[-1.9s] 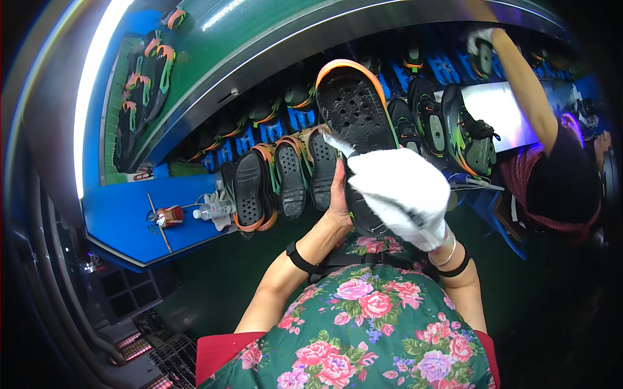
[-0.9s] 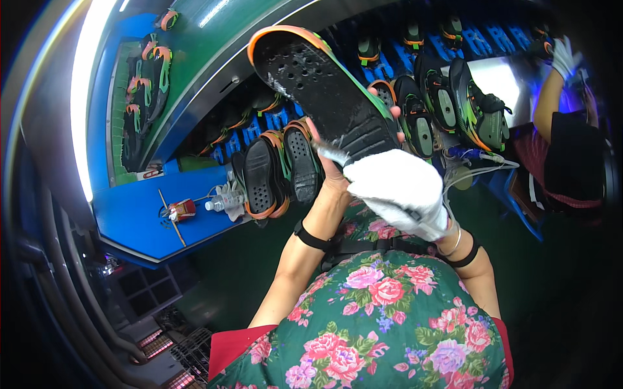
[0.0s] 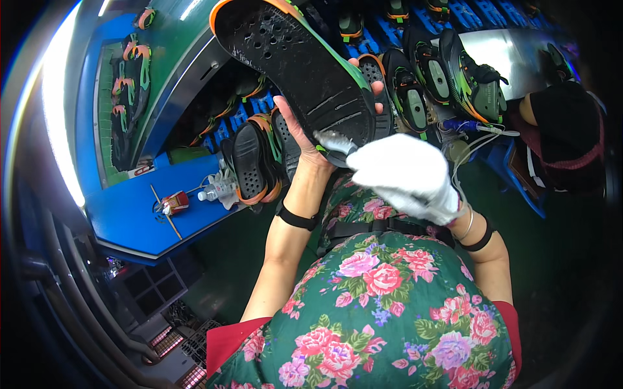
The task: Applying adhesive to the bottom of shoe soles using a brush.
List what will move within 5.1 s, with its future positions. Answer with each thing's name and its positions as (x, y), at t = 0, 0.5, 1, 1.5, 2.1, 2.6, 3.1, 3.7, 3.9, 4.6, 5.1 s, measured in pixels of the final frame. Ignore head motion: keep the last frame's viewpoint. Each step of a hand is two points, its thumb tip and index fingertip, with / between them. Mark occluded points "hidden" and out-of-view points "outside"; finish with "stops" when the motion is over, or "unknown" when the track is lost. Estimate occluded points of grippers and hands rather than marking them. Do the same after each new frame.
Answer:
adhesive brush with feed tube: (350, 150) (345, 174) (348, 171) (386, 58) (379, 106) (391, 118) (413, 127) (367, 117) (353, 112) (345, 45) (340, 62)
black sole with orange and green trim: (300, 76) (333, 75) (369, 76) (357, 91) (151, 59) (150, 55) stops
black sole with orange and green trim: hidden hidden hidden hidden outside outside outside (322, 146) (350, 160) (353, 112) (352, 112)
left hand: (267, 97)/(346, 60) (274, 86)/(358, 63) (305, 85)/(347, 75) (323, 93)/(376, 91) (138, 97)/(157, 50) (194, 17)/(197, 3) outside (274, 78)/(287, 79) (300, 108)/(335, 105) (298, 119)/(356, 92) (301, 114)/(366, 93)
right hand: (372, 182)/(362, 177) (370, 202)/(352, 196) (382, 195)/(367, 191) (400, 80)/(386, 68) (384, 115)/(377, 101) (396, 122)/(391, 109) (421, 132)/(418, 121) (389, 129)/(381, 110) (366, 124)/(359, 105) (371, 84)/(356, 66) (366, 129)/(343, 104)

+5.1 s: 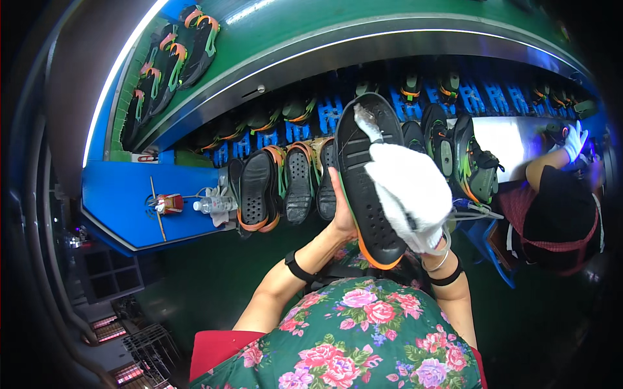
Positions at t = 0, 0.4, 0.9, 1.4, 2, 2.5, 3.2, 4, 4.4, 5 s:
adhesive brush with feed tube: (379, 141) (357, 163) (361, 177) (359, 193) (362, 201) (364, 207) (366, 215) (365, 217) (362, 225) (369, 222)
black sole with orange and green trim: (370, 180) (361, 163) (348, 162) (348, 143) (334, 136) (325, 134) (324, 131) (341, 137) (365, 152) (384, 169)
left hand: (325, 168)/(381, 161) (315, 174)/(370, 158) (300, 157)/(365, 149) (295, 144)/(374, 149) (277, 141)/(360, 138) (260, 146)/(355, 135) (254, 147)/(356, 138) (272, 132)/(365, 133) (306, 116)/(385, 136) (354, 124)/(392, 154)
right hand: (381, 200)/(372, 178) (366, 208)/(356, 195) (374, 209)/(364, 197) (365, 227)/(356, 212) (372, 231)/(360, 222) (378, 232)/(373, 221) (377, 237)/(371, 228) (378, 238)/(374, 230) (371, 248)/(363, 242) (381, 248)/(371, 244)

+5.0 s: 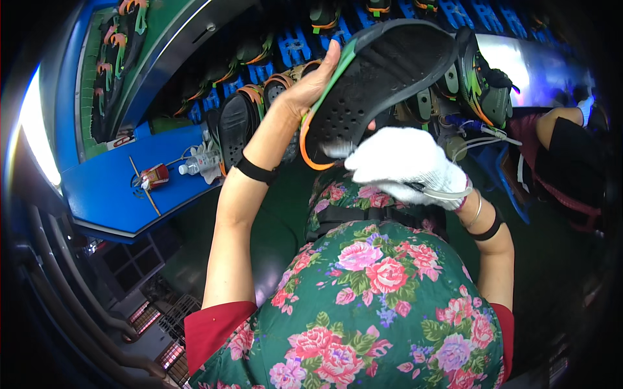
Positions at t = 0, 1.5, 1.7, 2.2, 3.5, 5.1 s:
adhesive brush with feed tube: (358, 155) (368, 75) (369, 58) (356, 93) (360, 134) (356, 158)
black sole with orange and green trim: (370, 88) (371, 97) (356, 94) (349, 72) (316, 56) (381, 63)
left hand: (326, 41)/(381, 72) (330, 110)/(381, 101) (322, 104)/(378, 95) (311, 88)/(389, 76) (283, 67)/(362, 46) (313, 60)/(361, 59)
right hand: (378, 186)/(363, 183) (387, 133)/(362, 107) (396, 136)/(374, 101) (378, 130)/(369, 108) (370, 176)/(360, 166) (370, 195)/(356, 189)

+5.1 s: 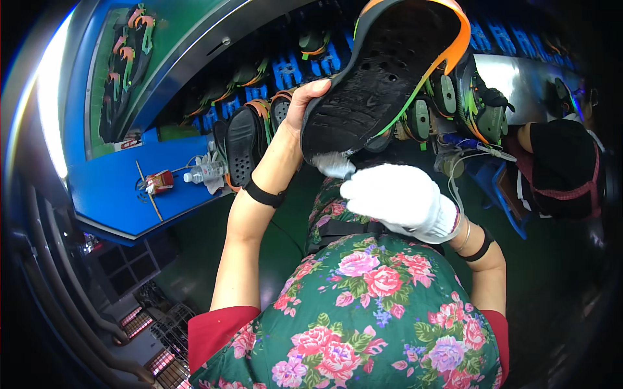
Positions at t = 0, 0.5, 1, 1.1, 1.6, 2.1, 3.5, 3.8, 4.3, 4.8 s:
adhesive brush with feed tube: (352, 174) (364, 122) (400, 106) (392, 102) (380, 131) (385, 132) (355, 73) (345, 100) (334, 118) (366, 94)
black sole with orange and green trim: (380, 83) (360, 83) (211, 82) (161, 59) (151, 30) stops
black sole with orange and green trim: (242, 148) (242, 148) (242, 148) (242, 148) (242, 148) (258, 142) (358, 121) (371, 123) (346, 114) (346, 114)
left hand: (315, 79)/(361, 78) (313, 82)/(357, 77) (166, 131)/(258, 59) (119, 107)/(186, 23) (163, 51)/(187, 37) (255, 144)/(216, 121) (294, 119)/(353, 92) (309, 125)/(376, 104) (311, 128)/(359, 106) (305, 113)/(364, 97)
right hand: (365, 209)/(351, 203) (386, 142)/(378, 134) (415, 117)/(414, 107) (407, 112)/(402, 97) (386, 136)/(381, 122) (393, 132)/(386, 120) (384, 120)/(372, 104) (370, 156)/(354, 131) (364, 167)/(352, 138) (380, 155)/(369, 129)

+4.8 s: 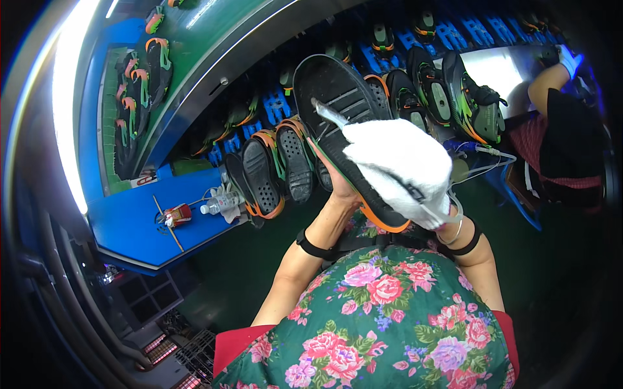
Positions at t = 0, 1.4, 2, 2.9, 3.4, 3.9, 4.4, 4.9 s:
adhesive brush with feed tube: (348, 125) (360, 170) (357, 188) (369, 192) (364, 189) (374, 188) (377, 193) (369, 193)
black sole with orange and green trim: (347, 139) (322, 123) (317, 118) (319, 113) (329, 110) (340, 110) (357, 118) (375, 123)
left hand: (305, 145)/(358, 122) (269, 136)/(352, 117) (258, 139)/(341, 118) (244, 139)/(337, 103) (252, 124)/(348, 104) (257, 121)/(354, 101) (272, 108)/(368, 91) (318, 91)/(382, 109)
right hand: (368, 179)/(353, 158) (379, 204)/(365, 194) (379, 214)/(369, 204) (383, 213)/(372, 207) (379, 214)/(370, 206) (389, 211)/(388, 207) (391, 213)/(387, 203) (388, 221)/(371, 217)

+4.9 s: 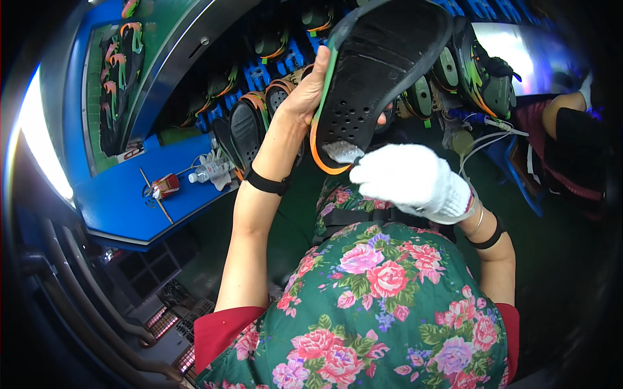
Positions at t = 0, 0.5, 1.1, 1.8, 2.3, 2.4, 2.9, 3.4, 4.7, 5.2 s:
adhesive brush with feed tube: (362, 159) (375, 148) (439, 128) (381, 102) (287, 113) (274, 124) (250, 96) (245, 89) (270, 126) (284, 126)
black sole with orange and green trim: (370, 78) (364, 86) (368, 81) (350, 74) (295, 89) (301, 89) (304, 105) (306, 102) (261, 60) (248, 64)
left hand: (304, 44)/(380, 66) (327, 51)/(384, 70) (374, 83)/(391, 80) (383, 63)/(402, 62) (275, 92)/(304, 72) (281, 107)/(300, 87) (278, 106)/(324, 96) (278, 108)/(320, 98) (240, 76)/(310, 44) (231, 74)/(289, 43)
right hand: (382, 192)/(363, 187) (398, 163)/(398, 156) (413, 143)/(410, 135) (373, 125)/(374, 109) (298, 143)/(293, 126) (293, 159)/(279, 133) (283, 144)/(251, 127) (276, 142)/(247, 126) (293, 162)/(276, 147) (300, 163)/(281, 155)

